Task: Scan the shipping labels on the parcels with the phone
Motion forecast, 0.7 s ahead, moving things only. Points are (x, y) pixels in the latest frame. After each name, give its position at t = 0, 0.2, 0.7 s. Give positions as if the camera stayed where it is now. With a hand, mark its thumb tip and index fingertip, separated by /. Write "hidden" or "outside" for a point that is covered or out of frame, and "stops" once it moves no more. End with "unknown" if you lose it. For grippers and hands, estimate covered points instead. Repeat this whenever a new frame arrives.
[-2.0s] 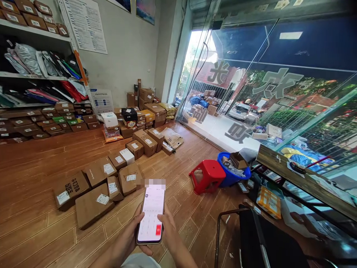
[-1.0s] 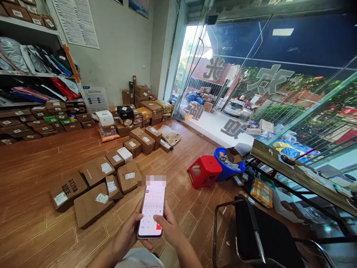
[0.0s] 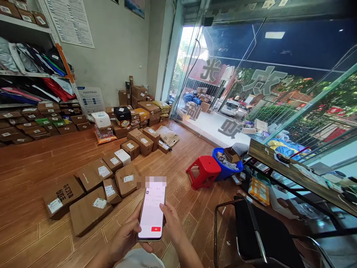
smartphone: (152, 211) (149, 204) (171, 172)
left hand: (140, 229)/(143, 200) (138, 218)/(140, 192) (165, 176)/(165, 168)
right hand: (161, 202)/(153, 201) (149, 215)/(149, 196) (176, 174)/(172, 168)

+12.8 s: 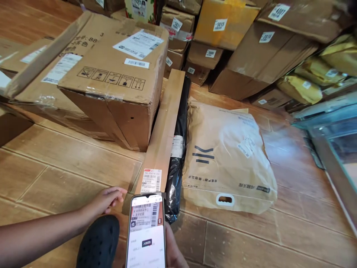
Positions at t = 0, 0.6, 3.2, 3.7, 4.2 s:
smartphone: (146, 237) (144, 244) hidden hidden outside
left hand: (123, 193)/(126, 192) (118, 201)/(120, 201) unknown

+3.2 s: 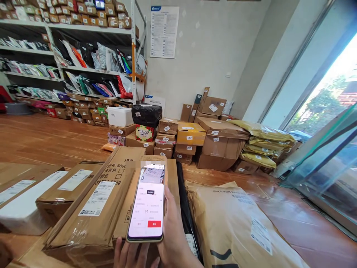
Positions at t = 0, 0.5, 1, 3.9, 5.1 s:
smartphone: hidden hidden (155, 214) (71, 199) (56, 184)

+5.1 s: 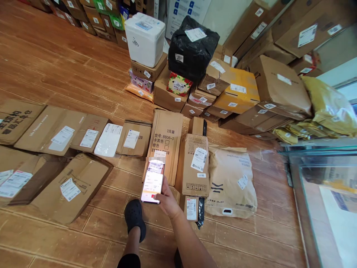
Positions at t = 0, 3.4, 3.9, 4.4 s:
smartphone: (153, 181) (90, 161) (92, 157) (92, 154)
right hand: (154, 197)/(155, 173) (91, 172)/(96, 154) (94, 155)/(98, 151) (95, 148)/(98, 149)

